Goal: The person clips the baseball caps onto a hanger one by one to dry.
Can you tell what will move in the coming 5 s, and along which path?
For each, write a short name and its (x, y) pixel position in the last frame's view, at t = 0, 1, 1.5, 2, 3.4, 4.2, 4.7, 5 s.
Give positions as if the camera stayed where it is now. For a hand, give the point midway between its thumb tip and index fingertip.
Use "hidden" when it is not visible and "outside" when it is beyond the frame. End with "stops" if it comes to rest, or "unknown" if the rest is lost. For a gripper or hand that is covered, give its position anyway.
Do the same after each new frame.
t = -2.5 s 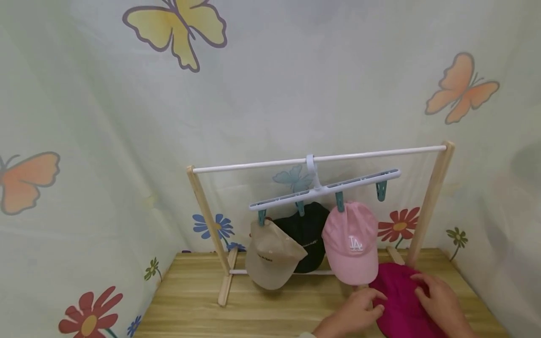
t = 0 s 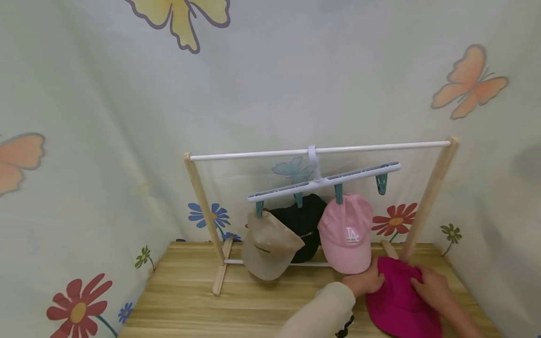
magenta baseball cap: (402, 299) (398, 298) (398, 300) (400, 302) (404, 303) (413, 305) (417, 308) (417, 306)

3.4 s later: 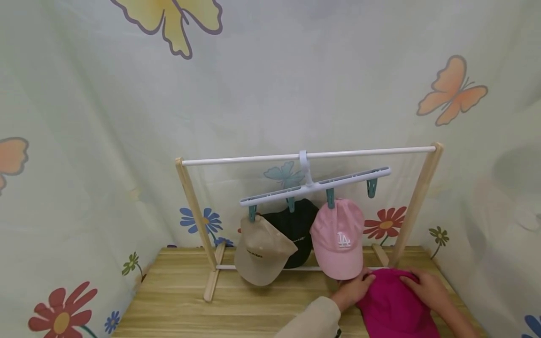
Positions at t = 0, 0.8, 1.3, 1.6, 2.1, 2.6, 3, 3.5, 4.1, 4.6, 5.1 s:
magenta baseball cap: (395, 305) (403, 307) (407, 309) (407, 308) (409, 307) (402, 307) (395, 303) (393, 295) (388, 290) (382, 293) (377, 290)
left hand: (375, 273) (385, 280) (389, 286) (389, 287) (389, 286) (385, 282) (383, 272) (379, 264) (375, 254) (368, 253) (364, 250)
right hand: (400, 271) (406, 273) (409, 275) (410, 274) (411, 270) (407, 269) (405, 266) (402, 256) (395, 251) (391, 250) (387, 248)

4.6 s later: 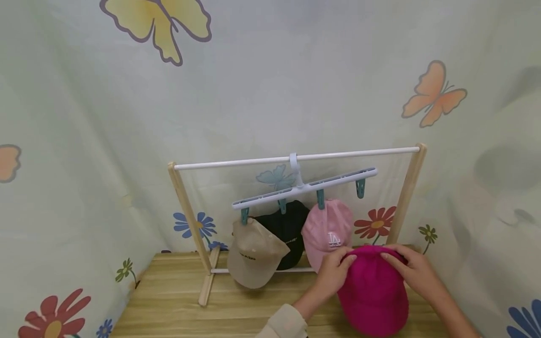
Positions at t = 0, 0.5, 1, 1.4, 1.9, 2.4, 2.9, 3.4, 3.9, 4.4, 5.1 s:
magenta baseball cap: (374, 290) (368, 287) (369, 284) (370, 281) (368, 280) (370, 278) (370, 275) (373, 271) (373, 266) (374, 259) (377, 253)
left hand: (359, 251) (355, 249) (357, 245) (357, 244) (357, 241) (359, 235) (360, 233) (361, 229) (362, 226) (363, 222) (363, 211)
right hand: (381, 248) (378, 247) (378, 242) (377, 240) (377, 238) (379, 235) (378, 235) (380, 230) (381, 228) (383, 222) (387, 216)

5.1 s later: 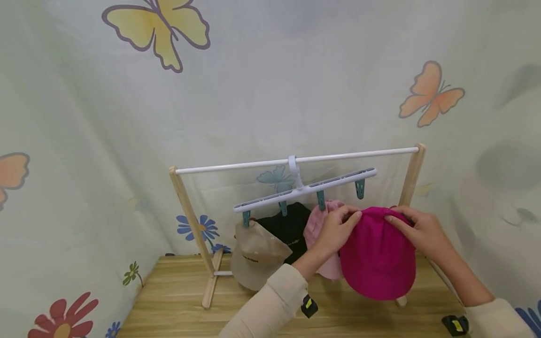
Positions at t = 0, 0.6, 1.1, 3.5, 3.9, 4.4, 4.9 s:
magenta baseball cap: (378, 253) (378, 254) (380, 255) (374, 264) stops
left hand: (363, 211) (360, 195) (357, 181) (363, 198) (363, 197) (362, 201) (362, 202)
right hand: (387, 215) (386, 216) (388, 218) (376, 228) (377, 228) (376, 227) (374, 224)

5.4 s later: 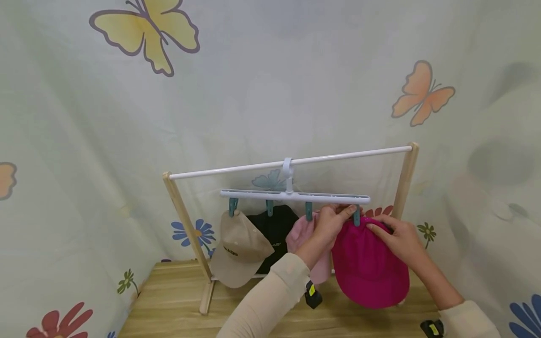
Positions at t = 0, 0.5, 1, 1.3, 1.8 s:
left hand: (359, 202) (359, 204) (354, 209) (347, 214) unknown

